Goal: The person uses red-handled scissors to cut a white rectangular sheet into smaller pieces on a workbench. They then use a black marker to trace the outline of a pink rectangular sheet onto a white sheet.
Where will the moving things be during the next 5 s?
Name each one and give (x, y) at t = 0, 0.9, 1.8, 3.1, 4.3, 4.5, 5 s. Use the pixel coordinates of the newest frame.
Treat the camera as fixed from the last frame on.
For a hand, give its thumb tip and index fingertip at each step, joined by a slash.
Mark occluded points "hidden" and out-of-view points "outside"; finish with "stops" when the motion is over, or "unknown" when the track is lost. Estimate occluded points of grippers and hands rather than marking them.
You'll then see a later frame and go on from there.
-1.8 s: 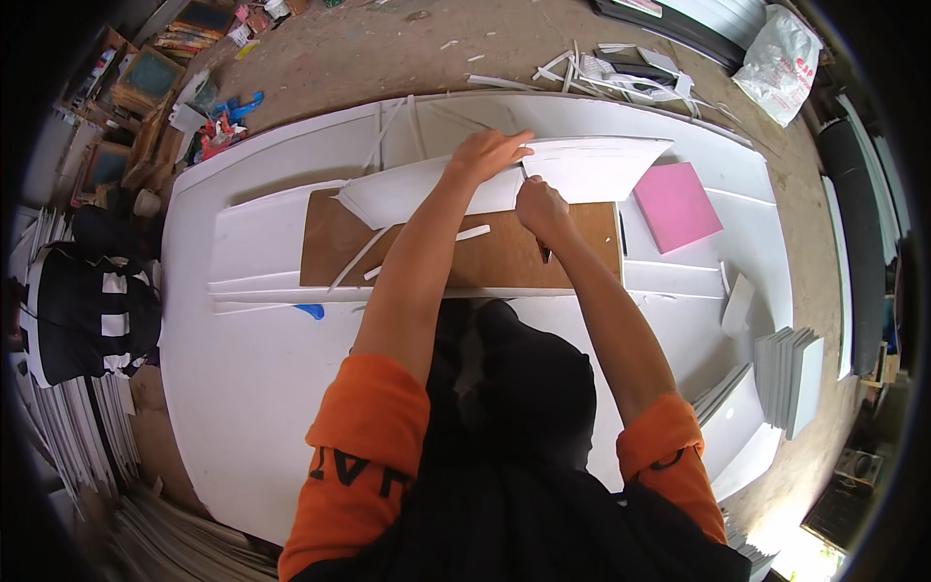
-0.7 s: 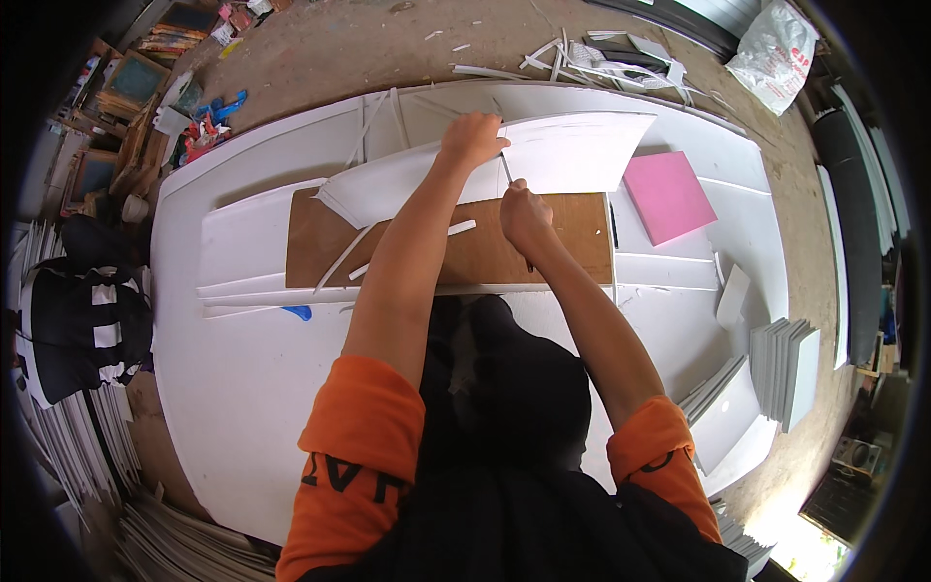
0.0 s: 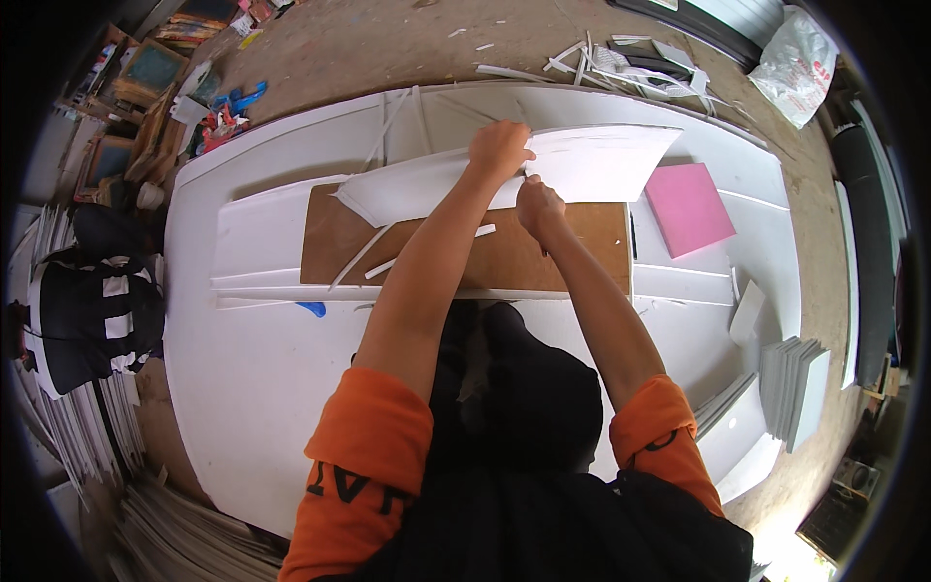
red-handled utility knife: (535, 207) (538, 220) (542, 233) (526, 229) (564, 90) (568, 90) (613, 109)
white foam sheet with scuff marks: (594, 163) (598, 167) (601, 170) (607, 176) (511, 55) (432, 138) (511, 158)
white foam sheet: (410, 188) (408, 191) (418, 197) (412, 194) (390, 223) stops
left hand: (535, 161)/(520, 143) (537, 162)/(521, 147) (537, 166)/(527, 158) (538, 176)/(527, 164) (509, 79)/(497, 44) (513, 132)/(515, 99) (467, 82)/(401, 45)
right hand: (525, 201)/(535, 190) (534, 211)/(540, 210) (531, 210)/(536, 209) (519, 222)/(525, 225) (602, 43)/(570, 64) (552, 46)/(534, 56) (592, 148)/(592, 116)

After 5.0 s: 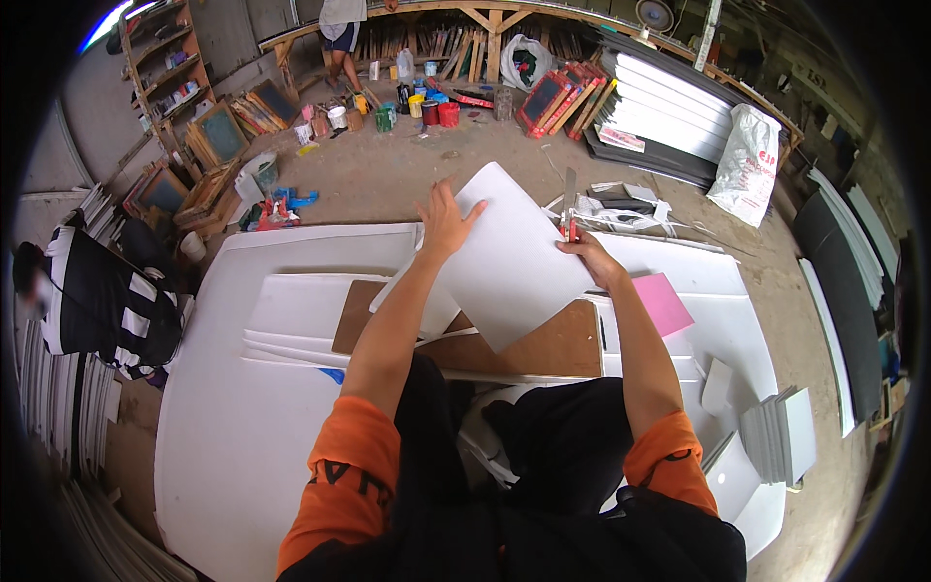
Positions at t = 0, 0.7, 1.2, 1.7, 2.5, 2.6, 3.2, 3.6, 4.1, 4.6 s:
red-handled utility knife: (570, 221) (586, 254) (585, 276) (597, 272) (583, 281) (583, 280) (583, 281) (580, 283) (577, 287) (584, 294)
white foam sheet with scuff marks: (508, 256) (503, 260) (510, 273) (514, 283) (503, 282) (501, 280) (502, 281) stops
left hand: (485, 205)/(449, 178) (528, 234)/(524, 216) (551, 253)/(556, 239) (547, 251)/(553, 239) (550, 252)/(553, 239) (550, 251)/(553, 237) (550, 250)/(555, 236) (549, 253)/(556, 239) (557, 270)/(557, 256) (559, 268)/(555, 253)
right hand: (557, 245)/(559, 230) (580, 245)/(583, 254) (580, 246)/(573, 264) (598, 250)/(588, 272) (582, 254)/(577, 282) (581, 255)/(577, 283) (582, 257)/(577, 285) (577, 258)/(573, 285) (572, 267)/(574, 283) (580, 281)/(584, 292)

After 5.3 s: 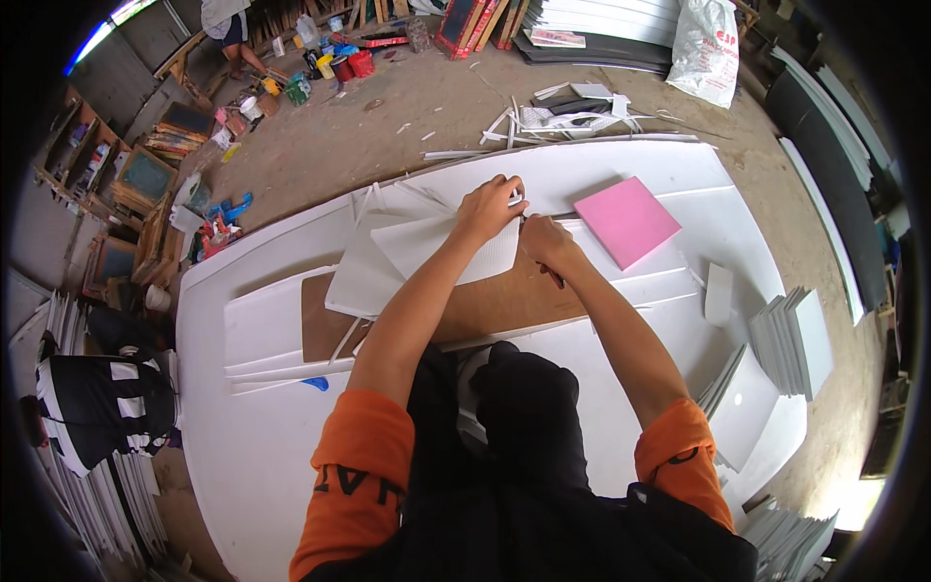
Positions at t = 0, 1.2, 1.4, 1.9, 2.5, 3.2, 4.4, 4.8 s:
red-handled utility knife: (540, 253) (539, 273) (548, 269) (540, 285) (544, 285) (529, 296) (554, 91) (489, 179)
white foam sheet with scuff marks: (449, 247) (450, 252) (446, 248) (448, 249) (442, 249) (448, 243) (525, 127) (443, 185)
left hand: (527, 204)/(516, 193) (528, 218)/(518, 208) (522, 209)/(511, 200) (524, 216)/(517, 207) (521, 217)/(513, 209) (518, 212)/(511, 206) (402, 147)/(393, 138) (449, 189)/(431, 177)
right hand: (529, 232)/(536, 235) (527, 249)/(531, 251) (533, 251)/(537, 259) (529, 263)/(532, 265) (534, 269)/(537, 272) (515, 275)/(522, 281) (534, 99)/(557, 75) (474, 192)/(500, 169)

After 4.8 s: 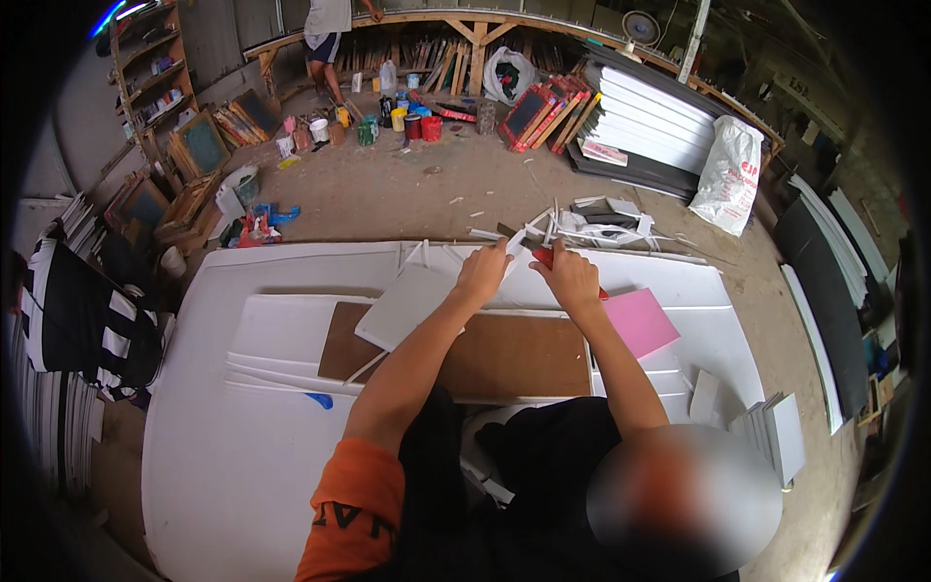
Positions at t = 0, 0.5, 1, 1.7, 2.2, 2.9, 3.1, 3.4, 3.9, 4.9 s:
red-handled utility knife: (547, 258) (543, 267) (561, 250) (542, 339) (526, 323) (537, 340) stops
white foam sheet with scuff marks: (509, 253) (486, 299) (502, 284) (474, 268) (467, 287) (581, 245) (658, 278) (719, 357) (710, 504) (725, 479)
left hand: (514, 257)/(500, 244) (501, 260)/(491, 256) (510, 264)/(500, 248) (473, 301)/(475, 293) (468, 316)/(468, 314) (459, 215)/(464, 211) (572, 250)/(564, 232) (679, 349)/(683, 314) (710, 475)/(712, 444) (648, 305)/(651, 293)
right hand: (536, 264)/(560, 251) (534, 266)/(551, 268) (556, 254)/(568, 264) (535, 332)/(548, 327) (513, 307)/(512, 314) (646, 303)/(652, 283) (711, 350)/(715, 334) (733, 426)/(741, 419) (684, 548)/(682, 557) (656, 339)/(652, 328)

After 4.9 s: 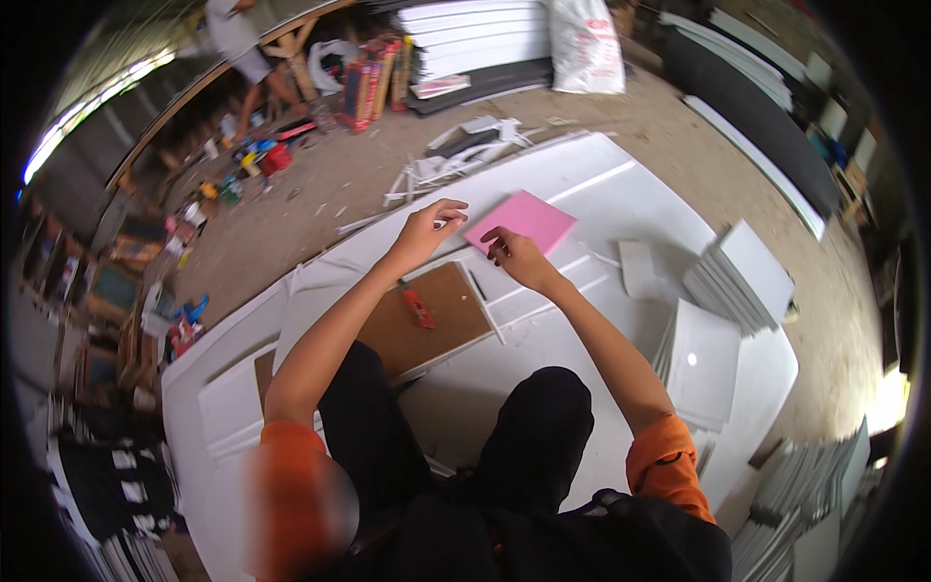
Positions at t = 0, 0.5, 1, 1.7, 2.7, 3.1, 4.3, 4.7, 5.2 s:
red-handled utility knife: (416, 306) (416, 306) (416, 306) (416, 306) (416, 306) (416, 306) (405, 299) (455, 274) (432, 269)
white foam sheet: (310, 317) (295, 338) (307, 338) (217, 300) (270, 303) (315, 300) (302, 311) (331, 276) (314, 294)
thin white foam strip: (331, 360) (331, 360) (346, 377) (314, 371) stops
left hand: (461, 225)/(463, 210) (272, 356)/(265, 346) (314, 386)/(315, 354) (242, 304)/(232, 294) (248, 284)/(238, 286) (316, 281)/(294, 273) (323, 292)/(315, 279) (337, 251)/(322, 244) (341, 269)/(332, 254)
right hand: (498, 251)/(490, 243) (360, 310)/(362, 309) (346, 339)/(352, 323) (266, 277)/(258, 259) (316, 211)/(320, 207) (399, 259)/(406, 246) (414, 316)/(419, 298) (453, 273)/(465, 265) (435, 268)/(446, 262)

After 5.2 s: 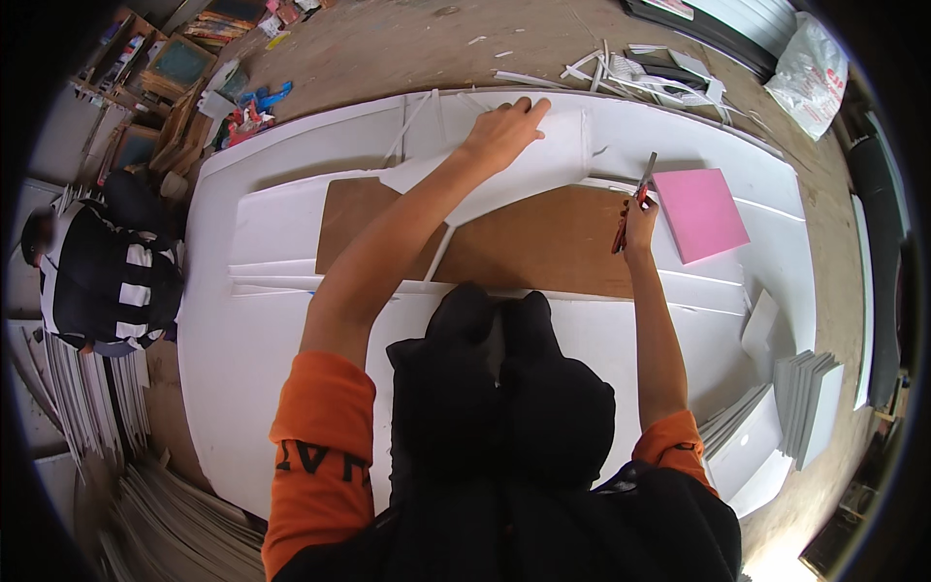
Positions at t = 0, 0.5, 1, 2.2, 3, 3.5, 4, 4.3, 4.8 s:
red-handled utility knife: (634, 205) (604, 184) (614, 189) (625, 201) (615, 213) (613, 211) (613, 197) (614, 225) (608, 224)
white foam sheet: (502, 157) (472, 158) (513, 154) (505, 177) stops
left hand: (541, 139)/(538, 114) (508, 142)/(509, 119) (549, 137)/(549, 115) (563, 161)/(568, 143) (598, 153)/(585, 146) (596, 155)/(585, 149) (594, 161)/(587, 149) (593, 159)/(587, 145) (601, 167)/(593, 152)
right hand: (630, 201)/(639, 199) (603, 173)/(604, 174) (614, 179)/(613, 180) (626, 194)/(618, 202) (612, 206)/(613, 222) (609, 192)/(608, 213) (601, 177)/(611, 189) (607, 200)/(615, 208) (600, 194)/(605, 199)

